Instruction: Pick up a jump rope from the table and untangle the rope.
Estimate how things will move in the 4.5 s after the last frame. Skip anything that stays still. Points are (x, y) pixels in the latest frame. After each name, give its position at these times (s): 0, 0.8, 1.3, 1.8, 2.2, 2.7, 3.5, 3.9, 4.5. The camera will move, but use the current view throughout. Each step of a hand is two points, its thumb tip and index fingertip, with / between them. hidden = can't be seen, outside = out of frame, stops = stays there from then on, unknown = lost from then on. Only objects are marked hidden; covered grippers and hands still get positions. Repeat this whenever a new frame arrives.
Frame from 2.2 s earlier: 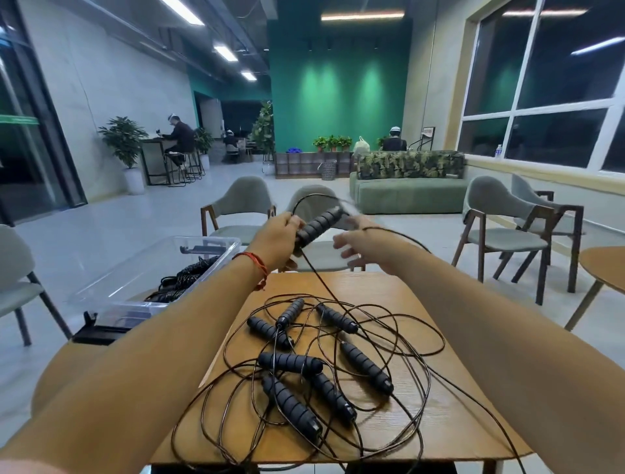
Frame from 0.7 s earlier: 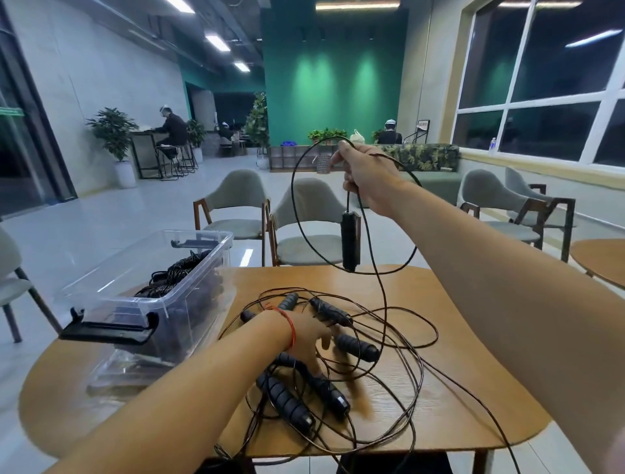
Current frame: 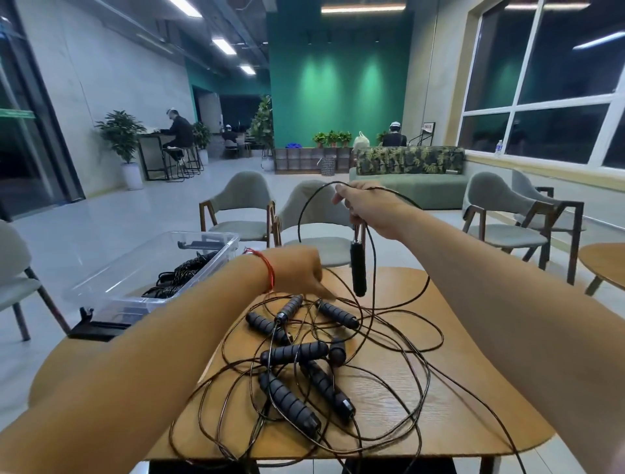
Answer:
black jump rope with foam handles: (357, 259) (316, 269) (311, 237) (325, 215) (364, 233) (337, 258) (343, 204) stops
left hand: (336, 294)/(308, 295) (311, 138)/(301, 174) (317, 216)/(305, 203) (325, 286)/(327, 270) (305, 214)/(311, 226) (332, 146)/(330, 146) (324, 255)/(331, 264) (316, 210)/(321, 214) (296, 183)/(301, 191)
right hand: (338, 186)/(333, 204) (282, 227)/(294, 190) (314, 129)/(323, 163) (342, 80)/(346, 114) (330, 170)/(345, 183) (307, 236)/(319, 239) (334, 106)/(335, 117) (349, 111)/(351, 114) (347, 130)/(349, 136)

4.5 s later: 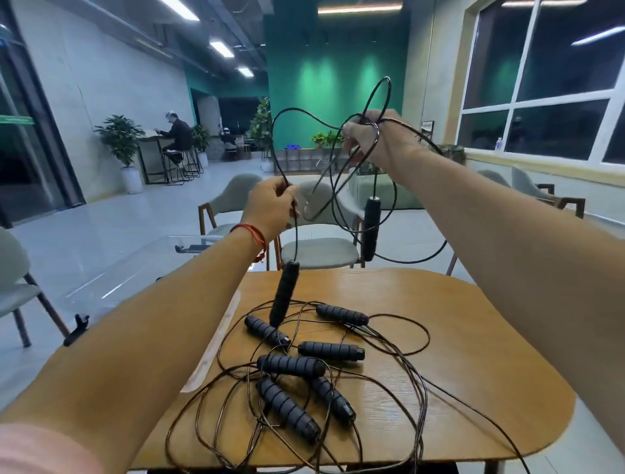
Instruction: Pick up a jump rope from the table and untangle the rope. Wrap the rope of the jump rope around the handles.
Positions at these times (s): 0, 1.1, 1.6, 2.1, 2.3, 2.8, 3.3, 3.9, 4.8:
black jump rope with foam handles: (342, 205) (328, 246) (301, 267) (301, 261) (307, 269) (313, 293) (311, 277) (321, 271) (322, 260)
left hand: (292, 185)/(297, 193) (323, 275)/(341, 257) (302, 251)/(307, 263) (305, 242)/(305, 251) (317, 254)/(314, 259) (287, 245)/(291, 242) (301, 251)/(306, 260) (306, 268)/(313, 273) (319, 278)/(308, 257)
right hand: (343, 130)/(345, 137) (334, 159)/(341, 161) (327, 214)/(336, 229) (325, 243)/(327, 258) (310, 248)/(313, 267) (297, 286)/(297, 286) (310, 246)/(311, 250) (323, 254)/(325, 249) (328, 245)/(333, 238)

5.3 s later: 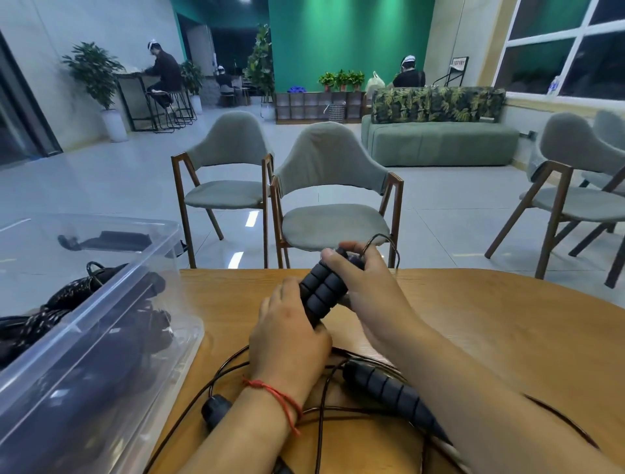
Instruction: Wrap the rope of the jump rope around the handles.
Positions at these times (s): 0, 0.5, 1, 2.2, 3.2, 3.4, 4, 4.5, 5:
black jump rope with foam handles: (326, 286) (335, 287) (339, 294) (286, 279) (374, 335) (382, 340) (300, 285) (294, 279) (344, 313)
left hand: (319, 320)/(308, 284) (328, 323)/(322, 297) (358, 310)/(342, 311) (311, 275)/(289, 278) (359, 330)/(362, 339) (356, 331)/(369, 288) (277, 288)/(303, 300) (261, 271)/(285, 282) (333, 291)/(339, 293)
right hand: (327, 249)/(336, 243) (374, 244)/(359, 266) (368, 247)/(356, 270) (350, 324)/(363, 330) (376, 287)/(383, 299) (372, 285)/(377, 299) (336, 321)/(333, 317) (326, 340)/(334, 344) (351, 305)/(351, 313)

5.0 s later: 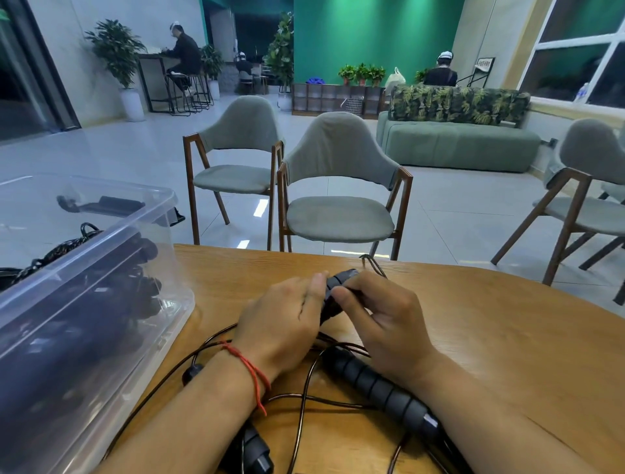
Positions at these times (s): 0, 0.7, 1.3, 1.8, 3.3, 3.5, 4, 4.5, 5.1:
black jump rope with foam handles: (333, 295) (366, 325) (369, 330) (324, 260) (282, 255) (305, 265) (330, 292) (365, 333) (354, 292)
left hand: (323, 271)/(331, 276) (369, 329)/(367, 295) (373, 360)/(371, 273) (330, 275)/(325, 263) (296, 250)/(288, 256) (302, 257)/(311, 262) (338, 298)/(338, 263) (373, 356)/(366, 295) (357, 308)/(361, 269)
right hand: (341, 287)/(341, 296) (359, 289)/(368, 288) (351, 291)/(355, 297) (338, 286)/(331, 286) (324, 301)/(323, 305) (331, 296)/(328, 297) (339, 288)/(343, 286) (344, 280)/(359, 291) (347, 288)/(344, 289)

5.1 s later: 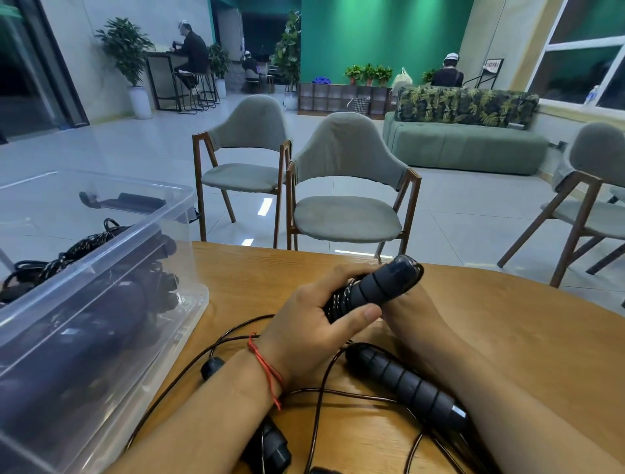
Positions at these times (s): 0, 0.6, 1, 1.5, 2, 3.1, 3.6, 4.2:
black jump rope with foam handles: (369, 290) (329, 262) (302, 255) (312, 259) (336, 286) (379, 329) (361, 284) (300, 254)
left hand: (374, 306)/(377, 268) (323, 250)/(329, 266) (301, 238)/(303, 256) (323, 256)/(313, 254) (351, 300)/(337, 270) (390, 350)/(397, 281) (362, 293)/(363, 269) (282, 236)/(307, 253)
right hand: (360, 287)/(359, 288) (344, 286)/(338, 293) (340, 292)/(339, 301) (347, 286)/(351, 283) (348, 293)/(348, 287) (372, 303)/(376, 296) (369, 280)/(359, 291) (359, 288)/(352, 294)

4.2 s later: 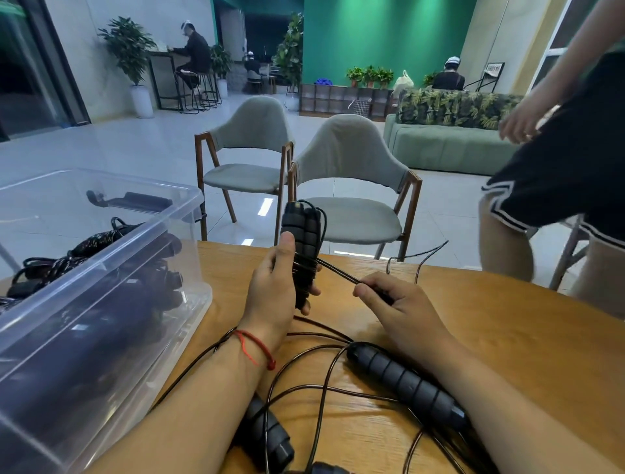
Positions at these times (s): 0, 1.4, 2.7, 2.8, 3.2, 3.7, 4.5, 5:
black jump rope with foam handles: (303, 254) (345, 295) (377, 303) (373, 298) (310, 260) (308, 252) (331, 264) (335, 285)
left hand: (286, 236)/(309, 254) (366, 302)/(349, 267) (360, 299)/(373, 286) (355, 290)/(371, 283) (288, 238)/(318, 261) (289, 235)/(309, 246) (342, 284)/(321, 243) (354, 285)/(328, 278)
right hand: (360, 289)/(353, 294) (359, 278)/(369, 277) unknown

